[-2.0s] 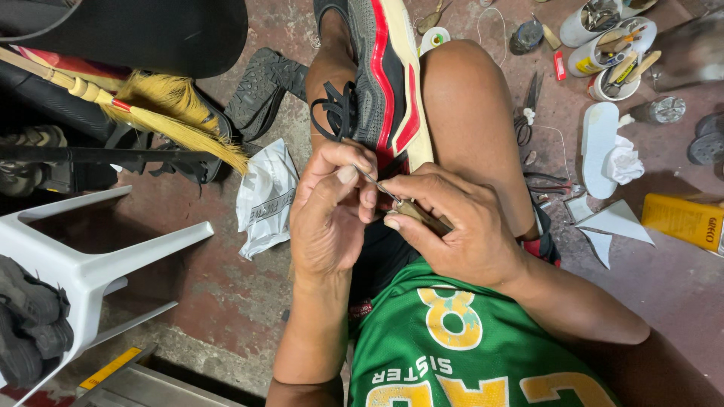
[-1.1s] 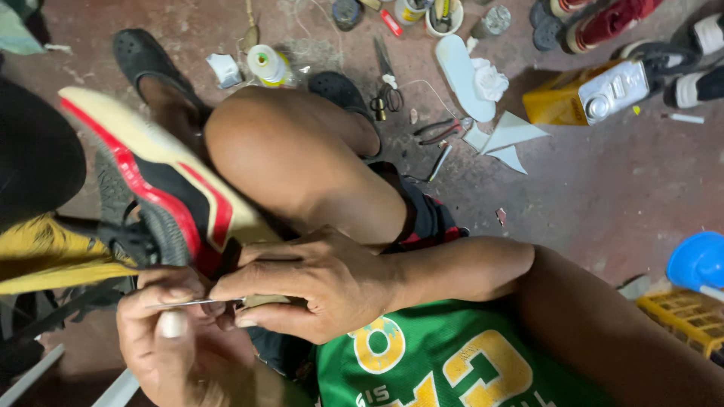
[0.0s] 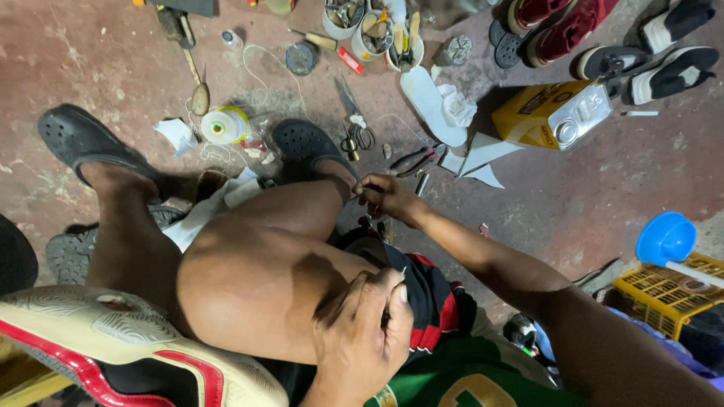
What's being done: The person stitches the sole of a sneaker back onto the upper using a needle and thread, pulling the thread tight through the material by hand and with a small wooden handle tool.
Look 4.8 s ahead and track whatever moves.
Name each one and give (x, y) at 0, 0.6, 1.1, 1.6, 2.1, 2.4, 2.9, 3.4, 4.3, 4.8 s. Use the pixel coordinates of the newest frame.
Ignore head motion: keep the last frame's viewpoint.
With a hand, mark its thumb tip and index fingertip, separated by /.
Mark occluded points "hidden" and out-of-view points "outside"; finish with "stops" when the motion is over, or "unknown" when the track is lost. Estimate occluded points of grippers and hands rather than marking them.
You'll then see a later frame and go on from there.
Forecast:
wooden-handled stitching awl: (390, 308) (363, 307) (308, 357) (303, 325) (316, 323) (325, 328) (334, 348) (338, 339) (333, 327) (334, 327)
small red scrap of sandpaper: hidden hidden hidden hidden (413, 170) (386, 193) (363, 286) (334, 292) (324, 270) (327, 272)
left hand: (401, 285)/(396, 271) (374, 289)/(372, 276) (285, 346)/(288, 329) (289, 309)/(289, 299) (307, 297)/(301, 280) (320, 305)/(309, 277) (338, 328)/(324, 307) (334, 320)/(320, 301) (327, 312)/(315, 285) (328, 310)/(312, 288)
right hand: (359, 192)/(355, 193) (384, 162)/(378, 167) (410, 144)/(407, 141) (400, 161)/(412, 151) (399, 161)/(411, 166) (389, 199)/(393, 187) (370, 290)/(368, 279) (344, 288)/(346, 282) (332, 268)/(337, 264) (337, 265)/(341, 261)

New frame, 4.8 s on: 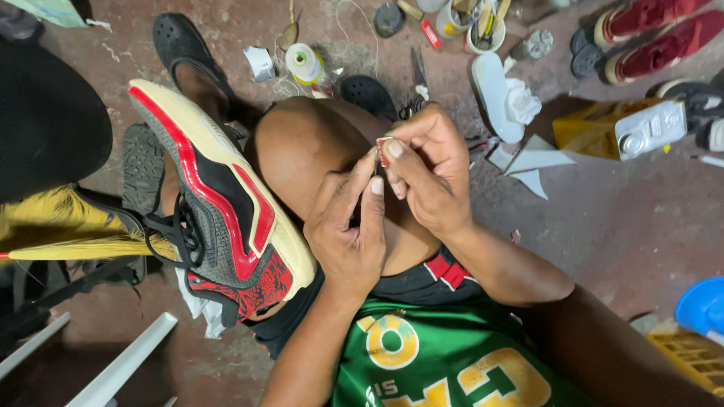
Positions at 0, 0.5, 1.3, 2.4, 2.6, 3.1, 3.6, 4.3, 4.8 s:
grey, red and cream sneaker: (224, 206) (224, 206) (224, 206) (224, 206) (224, 206) (224, 206) (224, 206) (224, 206) (238, 192)
wooden-handled stitching awl: (376, 197) (373, 194) (374, 194) (372, 194) (375, 195) (377, 204) (376, 203) (390, 230) (395, 212)
small red scrap of sandpaper: (384, 149) (376, 145) (376, 149) (376, 156) (377, 112) hidden hidden hidden hidden
left hand: (374, 182)/(368, 152) (372, 179)/(368, 149) (372, 176)/(368, 148) (373, 176)/(367, 149) (374, 177)/(370, 149) (379, 181)/(376, 163) (379, 181)/(372, 165) (374, 211)/(363, 192) (256, 273)/(234, 264)
right hand: (394, 145)/(399, 142) (385, 148)/(391, 145) (386, 153)/(393, 152) (384, 152)/(388, 149) (392, 119)/(396, 117) (390, 164)/(383, 151) (383, 150)/(383, 159) (397, 245)/(396, 218) (396, 218)/(382, 205)

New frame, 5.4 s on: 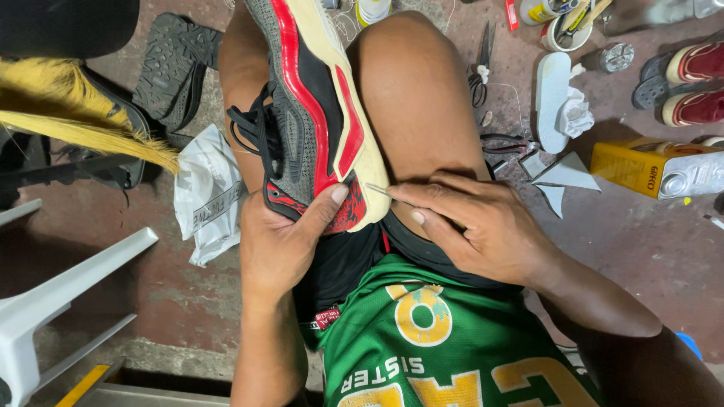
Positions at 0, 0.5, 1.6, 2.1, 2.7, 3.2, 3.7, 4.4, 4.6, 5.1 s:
grey, red and cream sneaker: (315, 119) (315, 115) (313, 111) (364, 111) (342, 118) (329, 122) (339, 129) (343, 121) (340, 115) (332, 112)
wooden-handled stitching awl: (416, 201) (408, 195) (387, 174) (444, 157) (432, 161) (419, 171) (429, 163) (417, 160) (427, 173) (417, 176)
white stitching thread: hidden (238, 148) (238, 148) (249, 157) (275, 189) (272, 188) (269, 186) (271, 188) (280, 181) (278, 200)
left hand: (340, 190)/(336, 179) (340, 186)/(336, 176) (345, 179)/(332, 172) (218, 169)/(200, 163) (240, 218)/(238, 223) (293, 192)/(301, 188) (185, 224)/(201, 212) (200, 214)/(188, 197) (268, 184)/(251, 177) (246, 206)/(251, 206)
right hand: (422, 212)/(396, 184) (416, 210)/(391, 180) (399, 202)/(369, 165) (440, 166)/(425, 149) (423, 173)/(404, 153) (432, 185)/(395, 161) (425, 174)/(406, 154) (416, 175)/(398, 153) (414, 181)/(401, 161) (406, 186)/(402, 166)

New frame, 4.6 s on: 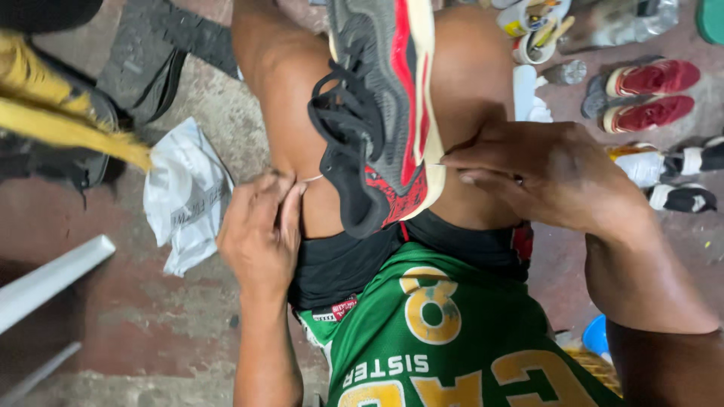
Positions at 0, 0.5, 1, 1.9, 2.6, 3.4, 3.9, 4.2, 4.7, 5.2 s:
grey, red and cream sneaker: (382, 111) (383, 107) (379, 118) (372, 120) (374, 123) (373, 123) (375, 120) (374, 103) (389, 103) (397, 121)
wooden-handled stitching awl: (481, 170) (476, 172) (473, 178) (463, 169) (486, 147) (554, 148) (597, 148) (492, 147) (563, 176) (558, 171)
white stitching thread: (310, 179) (315, 199) hidden hidden (438, 160) (483, 124) (480, 139) (443, 163) (467, 175) (468, 158)
left hand: (299, 183)/(284, 174) (286, 206)/(291, 206) (366, 187)/(372, 174) (381, 186)/(369, 163) (376, 191)/(374, 173) (368, 194)/(369, 171) (351, 213)/(363, 190) (402, 200)/(393, 191) (409, 198)/(403, 189) (406, 184)/(403, 180)
right hand: (466, 178)/(452, 158) (466, 183)/(459, 162) (475, 190)/(450, 168) (463, 185)/(458, 166) (468, 169)/(504, 138) (577, 114)/(564, 120) (540, 152)/(535, 118) (465, 172)/(471, 154) (516, 179)/(515, 178) (514, 173)/(514, 143)

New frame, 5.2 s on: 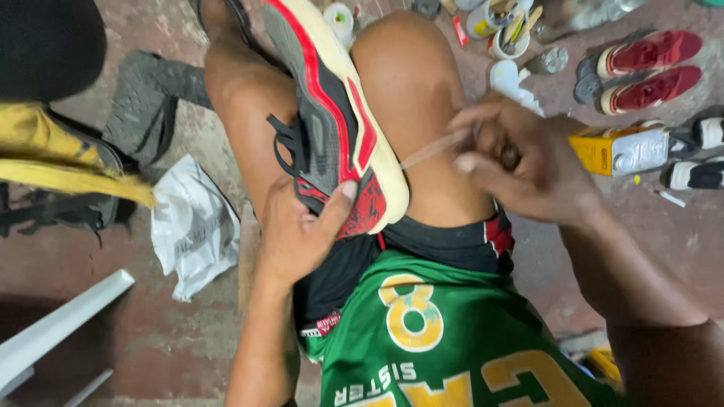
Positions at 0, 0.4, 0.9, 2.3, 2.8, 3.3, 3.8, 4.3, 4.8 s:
grey, red and cream sneaker: (337, 122) (330, 117) (327, 111) (327, 111) (318, 111) (321, 117) (320, 120) (332, 123) (331, 128)
wooden-handled stitching awl: (509, 156) (493, 139) (421, 175) (410, 172) (391, 157) (385, 159) (376, 162) (403, 163) (405, 163)
white stitching thread: (430, 150) (421, 120) (421, 120) (421, 120) (421, 120) (421, 120) (421, 120) (305, 218) (452, 107)
left hand: (353, 183)/(352, 180) (354, 190)/(355, 179) (354, 188)/(351, 177) (357, 186)/(350, 179) (356, 182)/(345, 178) (355, 181)/(342, 181) (353, 175)/(341, 179) (298, 215)/(293, 214) (311, 195)/(313, 201)
right hand: (465, 162)/(464, 131) (517, 103)/(488, 92) (425, 195)/(399, 156) (430, 189)/(393, 159) (422, 173)/(384, 148) (411, 176)/(381, 151) (406, 174)/(379, 155) (415, 171)/(391, 152) (421, 174)/(396, 158)

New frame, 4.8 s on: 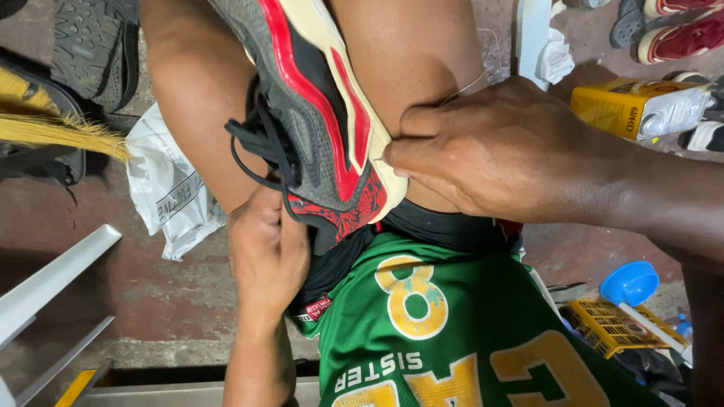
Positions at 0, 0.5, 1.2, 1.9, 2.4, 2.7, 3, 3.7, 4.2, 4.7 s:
grey, red and cream sneaker: (320, 122) (319, 121) (317, 117) (306, 119) (300, 117) (300, 117) (301, 124) (310, 127) (312, 122) (315, 121)
wooden-handled stitching awl: (409, 164) (408, 160) (393, 155) (433, 131) (459, 141) (442, 169) (441, 166) (436, 158) (452, 175) (423, 174)
white stitching thread: (466, 87) (453, 94) (455, 77) (410, 123) (408, 132) (404, 124) (421, 110) (392, 143) (429, 105) (429, 105)
left hand: (299, 194)/(302, 199) (325, 193)/(328, 170) (332, 181)/(320, 168) (323, 186)/(320, 170) (284, 218)/(267, 206) (315, 202)/(304, 190) (273, 210)/(268, 183) (192, 215)/(192, 201) (338, 196)/(332, 183) (340, 196)/(332, 183)
right hand: (427, 179)/(398, 159) (427, 184)/(400, 160) (409, 165)/(403, 146) (408, 164)/(466, 113) (438, 160)/(486, 134) (426, 198)/(460, 159) (431, 227)/(438, 211) (407, 173)/(402, 127) (460, 174)/(447, 154) (444, 185)/(403, 159)

